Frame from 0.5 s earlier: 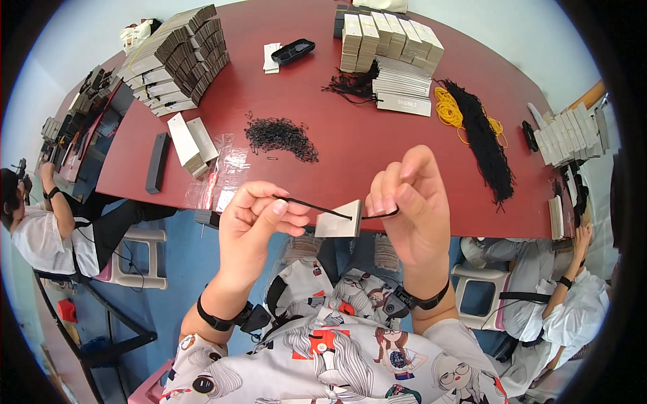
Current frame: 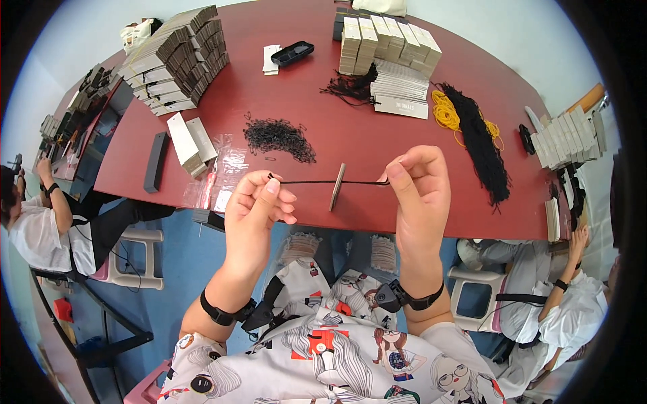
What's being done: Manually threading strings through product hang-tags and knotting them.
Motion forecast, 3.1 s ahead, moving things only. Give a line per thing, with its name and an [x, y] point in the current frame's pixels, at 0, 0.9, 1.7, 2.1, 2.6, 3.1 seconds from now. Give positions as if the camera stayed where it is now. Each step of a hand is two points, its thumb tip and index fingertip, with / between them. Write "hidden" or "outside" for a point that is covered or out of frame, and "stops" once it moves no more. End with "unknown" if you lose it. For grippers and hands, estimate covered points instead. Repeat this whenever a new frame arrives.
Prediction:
beige paper hang-tag: [338, 187] [356, 223] [336, 245] [353, 245] [372, 213] [404, 116]
black string loop: [328, 182] [350, 208] [366, 180] [359, 177] [326, 172] [373, 101]
left hand: [272, 183]/[277, 180] [295, 198]/[295, 177] [341, 229]/[341, 223] [349, 232]/[355, 203] [324, 179]/[338, 179] [355, 72]/[357, 69]
right hand: [391, 168]/[405, 163] [412, 164]/[411, 150] [394, 142]/[420, 132] [378, 164]/[391, 121] [381, 224]/[370, 213] [422, 126]/[427, 119]

